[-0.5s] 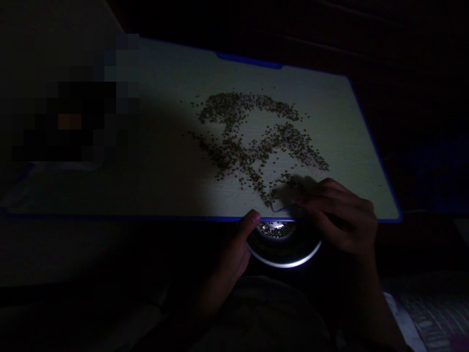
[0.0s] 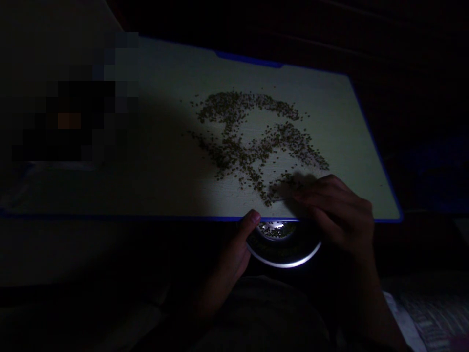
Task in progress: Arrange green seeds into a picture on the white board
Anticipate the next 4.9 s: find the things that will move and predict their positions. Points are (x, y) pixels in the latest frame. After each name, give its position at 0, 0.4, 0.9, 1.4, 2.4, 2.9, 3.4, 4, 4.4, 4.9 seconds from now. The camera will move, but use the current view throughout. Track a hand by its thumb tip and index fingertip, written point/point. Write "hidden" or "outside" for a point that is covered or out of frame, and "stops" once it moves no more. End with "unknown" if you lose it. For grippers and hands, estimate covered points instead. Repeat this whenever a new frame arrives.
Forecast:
metal spoon: (288, 192) (293, 189) (293, 193) (291, 202) (292, 196) (291, 202) (289, 192) (287, 197) (289, 201) (290, 203)
left hand: (254, 212)/(246, 195) (254, 212)/(250, 198) (251, 213)/(248, 198) (254, 213)/(252, 199) (254, 212)/(245, 194) (254, 213)/(254, 203) (253, 213)/(247, 196) (251, 214)/(246, 201) (252, 213)/(252, 202) (253, 213)/(254, 205)
right hand: (306, 208)/(294, 202) (310, 204)/(297, 199) (312, 205)/(300, 203) (308, 211)/(299, 207) (310, 206)/(299, 204) (308, 211)/(299, 211) (305, 205)/(296, 199) (308, 208)/(295, 205) (308, 211)/(297, 209) (308, 213)/(299, 211)

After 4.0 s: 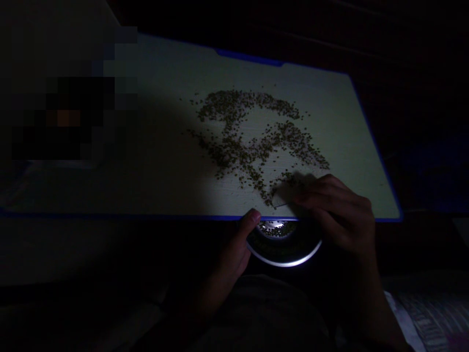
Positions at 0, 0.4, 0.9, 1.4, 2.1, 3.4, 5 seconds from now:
metal spoon: (287, 196) (290, 199) (291, 201) (291, 188) (292, 182) (288, 197) (313, 189)
right hand: (308, 207)/(296, 204) (308, 210)/(298, 208) (309, 212)/(299, 210) (304, 201)/(297, 194) (309, 195)/(299, 187) (306, 210)/(297, 206) (334, 192)/(338, 190)

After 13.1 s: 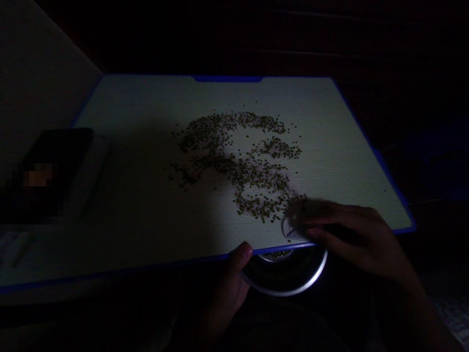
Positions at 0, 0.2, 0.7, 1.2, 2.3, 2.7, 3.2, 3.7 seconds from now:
metal spoon: (298, 224) (297, 229) (296, 228) (324, 208) (312, 220) (310, 228) (309, 232) (317, 207)
left hand: (241, 243)/(241, 221) (239, 242)/(240, 222) (236, 244)/(240, 224) (236, 244)/(239, 225) (237, 242)/(238, 220) (240, 241)/(236, 220) (235, 241)/(234, 224) (233, 242)/(232, 223)
right hand: (309, 235)/(301, 227) (310, 240)/(300, 230) (311, 238)/(304, 231) (341, 216)/(344, 211) (324, 230)/(319, 223) (322, 238)/(316, 232) (323, 239)/(317, 235) (332, 215)/(332, 211)

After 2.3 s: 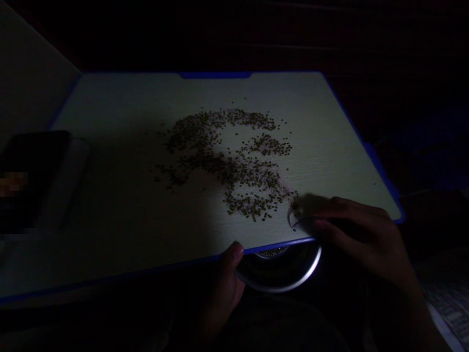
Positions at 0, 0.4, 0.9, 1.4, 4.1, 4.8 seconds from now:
metal spoon: (303, 217) (301, 225) (300, 229) (308, 203) (302, 209) (291, 217)
right hand: (315, 226)/(309, 219) (313, 235)/(306, 229) (314, 235)/(307, 231) (323, 210)/(323, 207) (315, 220)/(310, 212) (301, 219)/(289, 211)

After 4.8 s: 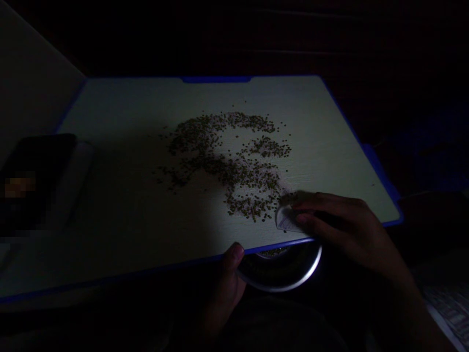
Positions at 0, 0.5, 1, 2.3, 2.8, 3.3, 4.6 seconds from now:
metal spoon: (290, 217) (285, 221) (288, 229) (286, 204) (278, 207) (276, 210) (277, 215)
left hand: (225, 243)/(228, 225) (232, 243)/(234, 222) (233, 242)/(236, 223) (229, 245)/(233, 226) stops
right hand: (300, 219)/(288, 211) (297, 226)/(284, 221) (297, 235)/(288, 230) (301, 213)/(291, 210) (293, 218)/(286, 218) (291, 222)/(285, 223) (290, 225)/(285, 224)

